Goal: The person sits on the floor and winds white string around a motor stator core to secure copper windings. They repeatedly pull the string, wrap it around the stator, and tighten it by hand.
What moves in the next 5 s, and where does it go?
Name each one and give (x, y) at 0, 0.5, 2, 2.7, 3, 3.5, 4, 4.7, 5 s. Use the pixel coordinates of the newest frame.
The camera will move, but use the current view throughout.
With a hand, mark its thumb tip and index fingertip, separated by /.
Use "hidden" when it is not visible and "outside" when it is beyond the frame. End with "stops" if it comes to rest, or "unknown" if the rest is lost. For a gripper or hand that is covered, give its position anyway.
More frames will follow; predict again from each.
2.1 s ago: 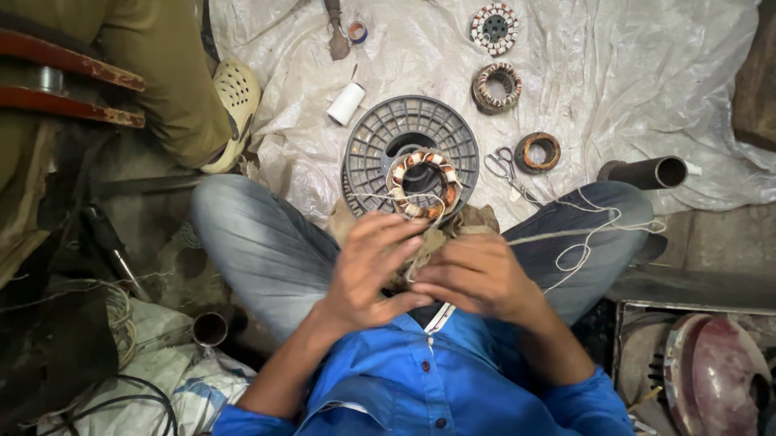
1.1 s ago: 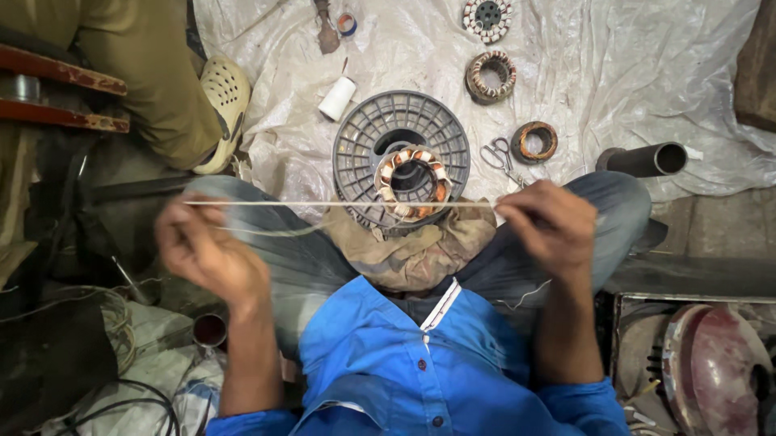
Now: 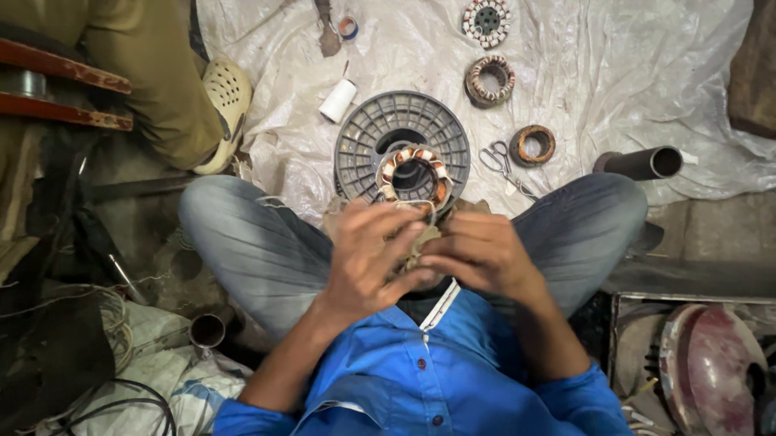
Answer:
length of white string: (418, 224) (427, 241) (415, 215) (446, 259) (458, 284) (477, 279) (435, 229) stops
left hand: (414, 264)/(404, 231) (398, 257)/(392, 235) (607, 391)/(677, 400) (445, 317)/(451, 296) (403, 253)/(400, 233) (423, 251)/(428, 239) (416, 235)/(410, 226) (418, 235)/(407, 228) (423, 242)/(413, 232)
right hand: (436, 259)/(440, 246) (445, 253)/(453, 240) (447, 221)/(450, 210) (464, 214)/(472, 208) (479, 222)/(489, 224) (476, 229)/(480, 233) (452, 236)/(451, 222) (435, 240)/(442, 231) (449, 228)/(459, 228)

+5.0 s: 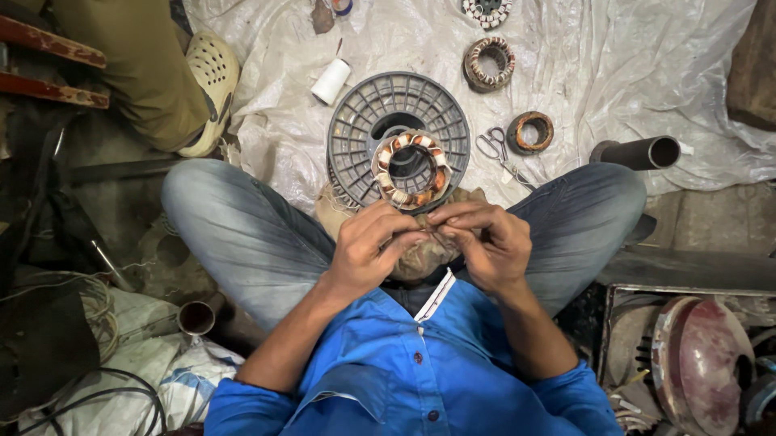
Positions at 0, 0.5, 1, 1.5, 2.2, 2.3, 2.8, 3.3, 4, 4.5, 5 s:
length of white string: (427, 226) (445, 182) (433, 203) (423, 207) (377, 266) (388, 261) (469, 210) (407, 217) (413, 209) (412, 214) (444, 202)
left hand: (420, 236)/(410, 226) (417, 218)/(397, 174) (408, 223)/(398, 186) (413, 226)/(412, 212) (431, 272)/(434, 266) (430, 293)/(436, 287) (387, 231)/(407, 235) (402, 238)/(413, 239) (399, 237)/(411, 236) (407, 239)/(416, 238) (407, 240)/(417, 239)
right hand: (447, 223)/(458, 222) (460, 182)/(473, 181) (447, 192)/(455, 189) (429, 197)/(429, 180) (409, 344)/(405, 314) (434, 297)/(424, 277) (614, 201)/(611, 203) (515, 191)/(519, 173) (581, 176)/(587, 181) (433, 219)/(444, 208) (567, 187)/(576, 168)

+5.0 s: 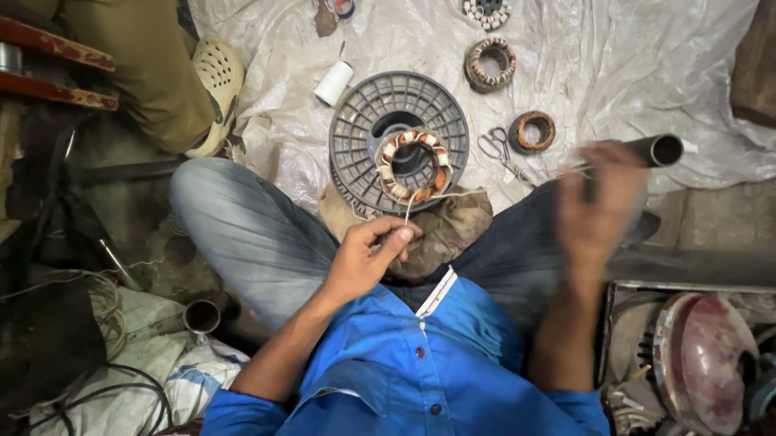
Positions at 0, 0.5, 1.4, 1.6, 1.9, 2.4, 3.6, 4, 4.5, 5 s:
length of white string: (443, 196) (467, 187) (437, 196) (410, 209) (474, 188) (436, 198) (407, 201) (400, 183) (400, 173) (406, 162)
left hand: (406, 233)/(416, 233) (397, 234)/(407, 233) (400, 234)/(409, 233) (404, 236)/(412, 235) (400, 234)/(408, 232) (406, 236)/(411, 234) (389, 202)/(385, 174) (401, 200)/(384, 161) (399, 208)/(399, 194) (404, 207)/(408, 185)
right hand: (565, 181)/(573, 162) (609, 171)/(621, 172) (535, 167)/(553, 152) (444, 208)/(456, 188) (602, 173)/(609, 177) (455, 202)/(461, 191) (421, 206)/(423, 197) (419, 197)/(423, 189) (421, 169)/(430, 162) (422, 162)/(432, 160)

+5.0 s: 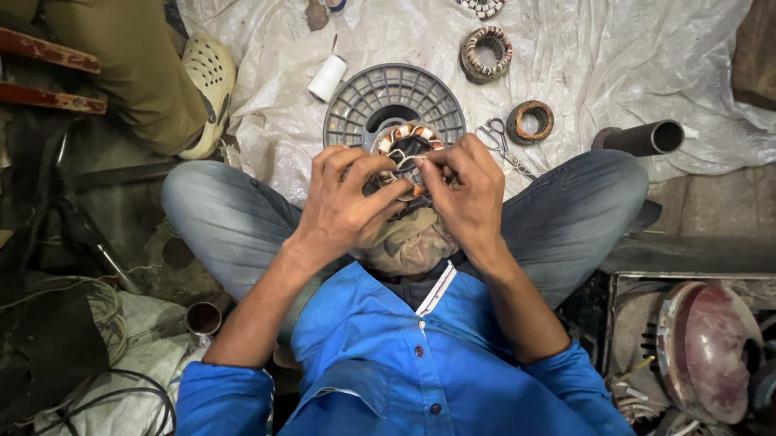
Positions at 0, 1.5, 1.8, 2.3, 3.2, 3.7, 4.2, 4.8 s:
length of white string: (403, 161) (439, 314) (441, 316) (436, 289) (431, 278) (421, 240) (424, 229) (472, 206)
left hand: (401, 207)/(405, 184) (401, 206)/(399, 181) (399, 206)/(399, 181) (406, 207)/(397, 183) (399, 204)/(396, 182) (406, 204)/(397, 183) (410, 187)/(403, 183) (410, 206)/(402, 200)
right hand: (419, 161)/(429, 158) (404, 231)/(409, 224) (397, 238)/(397, 231) (422, 189)/(417, 191) (402, 197)/(403, 206) (398, 117)/(395, 137) (432, 264)/(436, 261) (523, 216)/(526, 218)

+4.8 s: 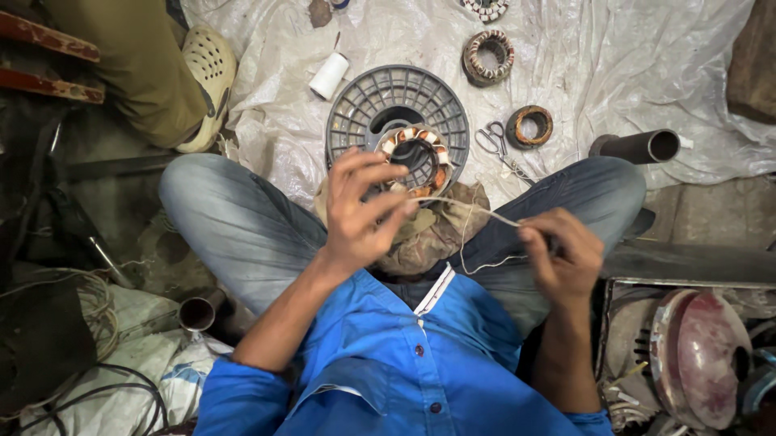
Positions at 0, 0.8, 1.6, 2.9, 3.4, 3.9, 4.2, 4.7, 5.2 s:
length of white string: (475, 210) (416, 273) (410, 261) (398, 229) (409, 215) (409, 251) (351, 195) (394, 203) (353, 265)
left hand: (414, 208)/(406, 202) (414, 283)/(413, 261) (386, 274)/(392, 258) (326, 227)/(331, 229) (406, 252)/(402, 235) (409, 267)/(408, 236) (164, 211)/(183, 211) (419, 262)/(414, 243) (295, 312)/(321, 305)
right hand: (525, 221)/(528, 223) (431, 281)/(440, 267) (439, 262)/(446, 250) (451, 239)/(455, 230) (430, 248)/(436, 237) (427, 261)/(433, 249) (516, 188)/(520, 177) (430, 256)/(435, 243) (514, 177)/(516, 168)

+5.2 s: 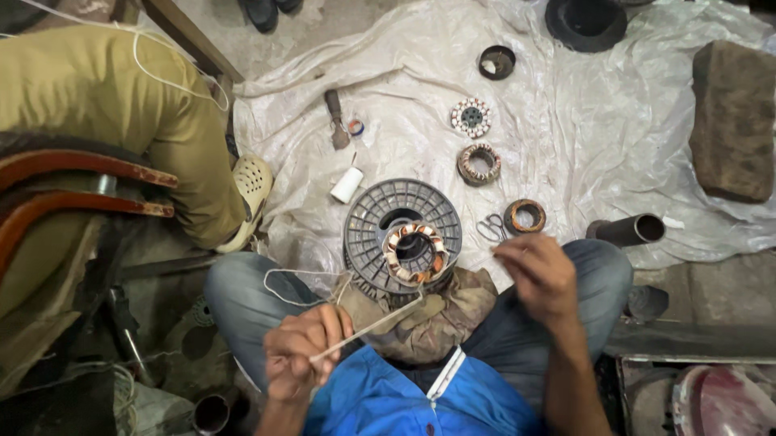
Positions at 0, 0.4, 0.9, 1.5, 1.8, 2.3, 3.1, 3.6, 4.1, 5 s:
length of white string: (364, 331) (408, 339) (353, 294) (333, 299) (336, 288) (345, 281) (416, 292) (411, 289) (354, 280) (314, 290)
left hand: (316, 370)/(337, 367) (379, 321)/(373, 306) (428, 315)/(432, 309) (417, 305)/(417, 298) (425, 318)/(420, 311) (419, 302)/(414, 295) (415, 301)/(414, 295) (405, 306)/(398, 290) (416, 294)/(416, 292) (414, 289)/(405, 264)
right hand: (500, 256)/(499, 248) (486, 279)/(485, 274) (450, 315)/(445, 313) (448, 303)/(447, 293) (449, 306)/(453, 298) (457, 276)/(460, 264) (419, 332)/(417, 318) (443, 303)/(445, 289) (439, 309)/(445, 299) (445, 259)/(447, 257)

